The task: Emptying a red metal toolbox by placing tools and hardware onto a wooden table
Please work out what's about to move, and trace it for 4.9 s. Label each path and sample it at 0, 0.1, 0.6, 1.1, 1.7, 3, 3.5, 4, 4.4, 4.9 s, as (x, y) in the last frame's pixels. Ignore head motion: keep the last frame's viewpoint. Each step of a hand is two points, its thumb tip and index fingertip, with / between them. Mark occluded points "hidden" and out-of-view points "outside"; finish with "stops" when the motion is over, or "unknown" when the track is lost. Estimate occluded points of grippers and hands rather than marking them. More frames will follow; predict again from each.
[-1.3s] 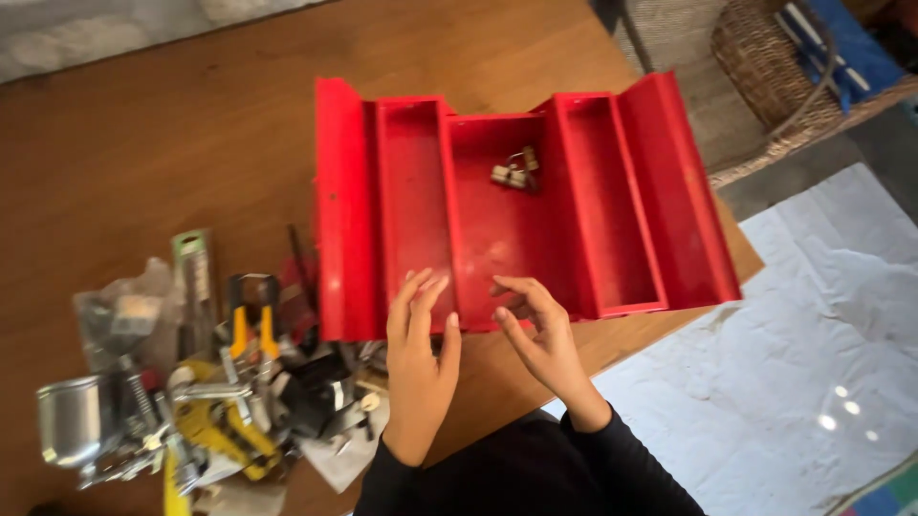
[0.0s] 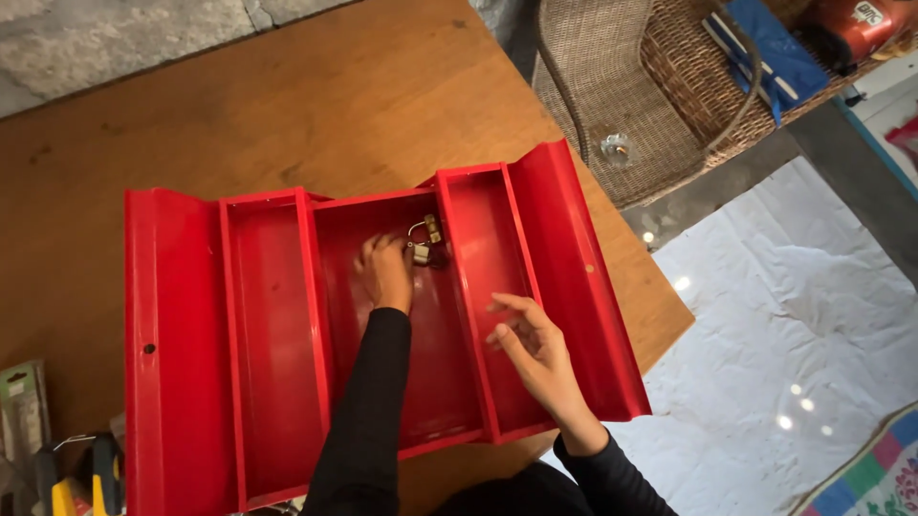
brass lock cylinder with keys: (417, 254) (417, 255) (413, 245) (480, 273) (500, 270) (390, 400) outside outside hidden hidden
brass padlock: (429, 229) (429, 229) (429, 229) (429, 229) (424, 227) (306, 430) outside outside outside outside
left hand: (413, 247)/(408, 243) (411, 247)/(406, 241) (400, 233)/(401, 231) (481, 276)/(487, 242) (408, 250)/(413, 233) (257, 454)/(275, 445) outside outside outside outside
right hand: (499, 327)/(492, 297) (498, 325)/(491, 295) (484, 305)/(473, 276) (502, 286)/(479, 277) (521, 289)/(502, 271) (421, 403)/(396, 383) outside outside outside outside

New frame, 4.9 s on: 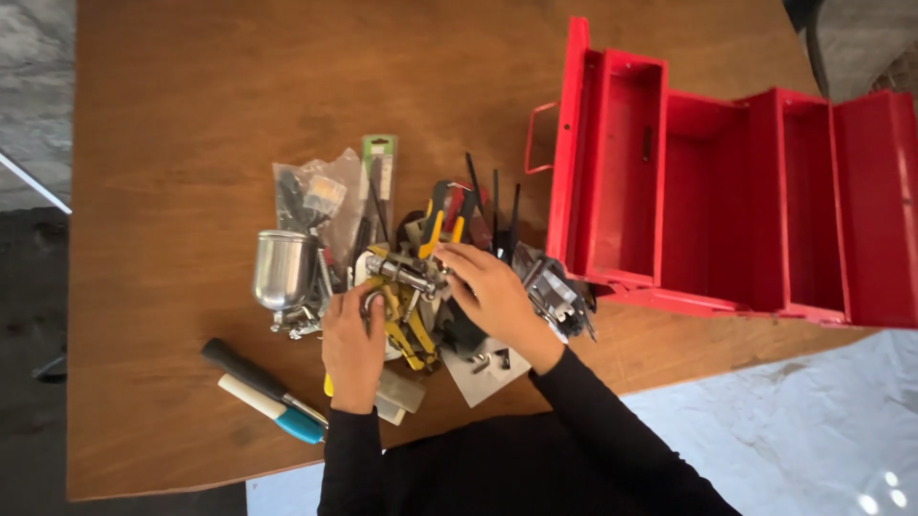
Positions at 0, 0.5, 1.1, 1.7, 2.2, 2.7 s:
white paper sheet: (485, 371) (485, 371) (485, 371) (485, 371) (485, 371) (517, 365)
left hand: (378, 298)/(370, 291) (463, 339)/(457, 327) (530, 360)/(528, 347) (542, 345)/(543, 311) (544, 340)/(541, 312) (548, 323)/(537, 301)
right hand: (446, 278)/(431, 256) (570, 341)/(562, 322) (587, 337)/(595, 331) (565, 332)/(569, 312) (569, 336)/(569, 323) (548, 346)/(544, 326)

